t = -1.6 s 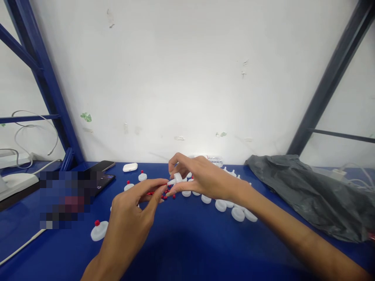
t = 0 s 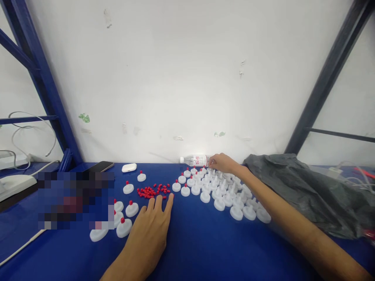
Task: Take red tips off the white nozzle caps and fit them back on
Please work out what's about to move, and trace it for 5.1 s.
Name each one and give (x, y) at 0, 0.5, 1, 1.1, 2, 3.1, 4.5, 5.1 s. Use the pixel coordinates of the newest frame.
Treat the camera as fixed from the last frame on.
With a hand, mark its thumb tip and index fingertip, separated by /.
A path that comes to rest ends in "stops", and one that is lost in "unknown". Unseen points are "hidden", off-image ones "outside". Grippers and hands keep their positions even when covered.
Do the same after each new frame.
white nozzle cap: hidden (211, 169) (215, 163) (208, 158) (192, 186) (186, 193) (185, 197) (187, 208)
small red tip: hidden hidden (169, 192) (169, 192) (175, 184) (174, 193) hidden (187, 201)
left hand: (156, 223)/(171, 196) (159, 208)/(172, 203) (163, 199)/(169, 201) (164, 199)/(170, 202) (175, 185)/(182, 186) (171, 197)/(173, 199) (178, 190)/(174, 204) (168, 192)/(169, 194)
right hand: (209, 166)/(211, 166) (214, 175)/(214, 175) (210, 161)/(210, 157) (206, 160)/(206, 156) (188, 190)/(189, 181) (185, 200)/(181, 186) (178, 207)/(179, 196) (183, 215)/(184, 207)

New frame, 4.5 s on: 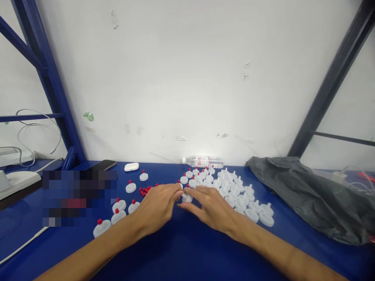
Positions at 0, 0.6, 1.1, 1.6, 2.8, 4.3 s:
white nozzle cap: (187, 197) (189, 208) (192, 209) stops
white nozzle cap: hidden hidden (198, 191) (191, 190) (182, 195) (196, 194)
small red tip: hidden hidden (171, 198) (178, 185) hidden (197, 189)
left hand: (180, 190)/(177, 204) (170, 192)/(170, 194) (169, 196)/(170, 201) (182, 187)/(184, 186) (193, 209)/(199, 198) (166, 192)/(167, 195)
right hand: (180, 207)/(181, 196) (185, 215)/(186, 207) (199, 189)/(199, 188) (189, 193)/(186, 191) (190, 199)/(179, 200) (203, 181)/(203, 182)

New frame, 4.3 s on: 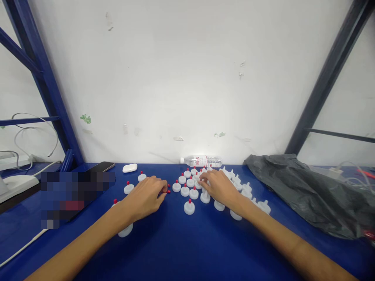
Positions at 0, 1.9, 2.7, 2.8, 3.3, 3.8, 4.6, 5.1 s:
white nozzle cap: (199, 184) (180, 193) (198, 185) stops
white nozzle cap: hidden hidden hidden hidden (206, 180) (192, 187) (181, 195) (205, 177)
small red tip: hidden hidden hidden hidden hidden (181, 185) (195, 176) (202, 171)
right hand: (200, 181)/(200, 181) (186, 199)/(178, 198) (198, 182)/(199, 185) (198, 182)/(199, 185) (206, 177)/(206, 178) (188, 188)/(185, 186) (186, 197)/(178, 197) (201, 175)/(201, 176)

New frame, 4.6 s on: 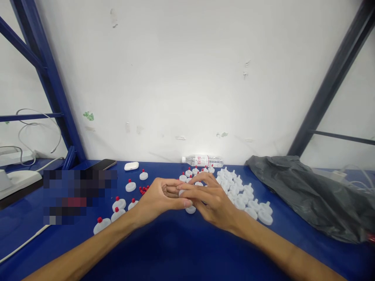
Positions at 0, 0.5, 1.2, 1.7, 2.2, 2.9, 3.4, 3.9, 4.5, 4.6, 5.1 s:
white nozzle cap: (183, 194) (206, 176) (203, 182) (203, 182) (203, 182) (203, 182) (203, 182) (203, 182) (203, 182) (203, 182) hidden
white nozzle cap: hidden hidden (210, 178) (193, 182) (191, 190) (188, 192) (209, 168) (211, 175) hidden hidden hidden
white nozzle cap: hidden hidden hidden hidden hidden hidden hidden (215, 185) (215, 186) (215, 186) (201, 181)
small red tip: (197, 175) (203, 171) hidden hidden hidden hidden hidden hidden hidden hidden hidden
small red tip: hidden hidden hidden (185, 185) (186, 185) (196, 174) (203, 167) hidden hidden hidden hidden
left hand: (194, 205)/(195, 192) (177, 195)/(179, 195) (178, 198)/(181, 203) (184, 188)/(185, 187) (186, 188)/(187, 191) (184, 192)/(179, 208) (167, 180)/(168, 185) (163, 188)/(163, 191) (164, 189)/(165, 193) (164, 188)/(166, 192) (173, 180)/(176, 180)
right hand: (188, 196)/(180, 196) (203, 175)/(203, 176) (212, 172)/(211, 175) (191, 186)/(190, 177) (185, 202)/(186, 184) (186, 202)/(180, 187) (204, 169)/(201, 167) (209, 172)/(209, 173) (211, 184)/(214, 184) (211, 181)/(214, 184) (194, 180)/(195, 180)

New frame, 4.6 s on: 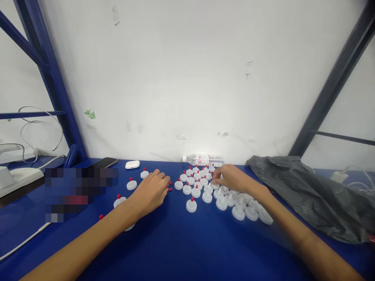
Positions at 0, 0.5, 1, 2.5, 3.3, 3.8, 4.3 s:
white nozzle cap: (216, 185) (202, 180) (195, 190) (189, 191) (214, 182) hidden hidden
white nozzle cap: (208, 189) (208, 189) (208, 189) (208, 189) (208, 189) (209, 183) (193, 187)
small red tip: hidden (176, 177) (188, 187) hidden hidden hidden hidden
left hand: (165, 186)/(166, 190) (174, 179)/(178, 179) (189, 192)/(190, 194) (184, 186)/(178, 201) (171, 192)/(171, 195) (172, 186)/(174, 188) (183, 186)/(187, 186)
right hand: (212, 180)/(215, 183) (195, 179)/(196, 179) (186, 198)/(191, 189) (188, 196)/(184, 189) (212, 180)/(213, 180) (210, 181)/(211, 183) (189, 196)/(188, 184)

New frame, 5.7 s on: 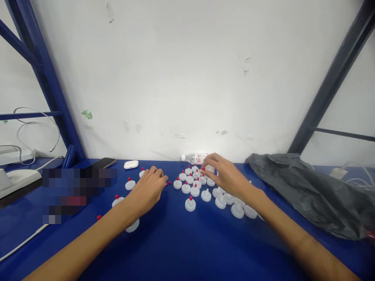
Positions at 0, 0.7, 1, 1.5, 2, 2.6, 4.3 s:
white nozzle cap: (206, 195) (206, 195) (204, 190) (193, 185) (190, 185) (187, 185) (205, 195)
small red tip: hidden hidden (171, 181) (184, 182) hidden hidden (207, 189)
right hand: (202, 172)/(202, 171) (203, 192)/(205, 188) (203, 197)/(202, 191) (192, 190)/(187, 182) (188, 192)/(184, 179) (186, 189)/(180, 181) (212, 167)/(211, 166)

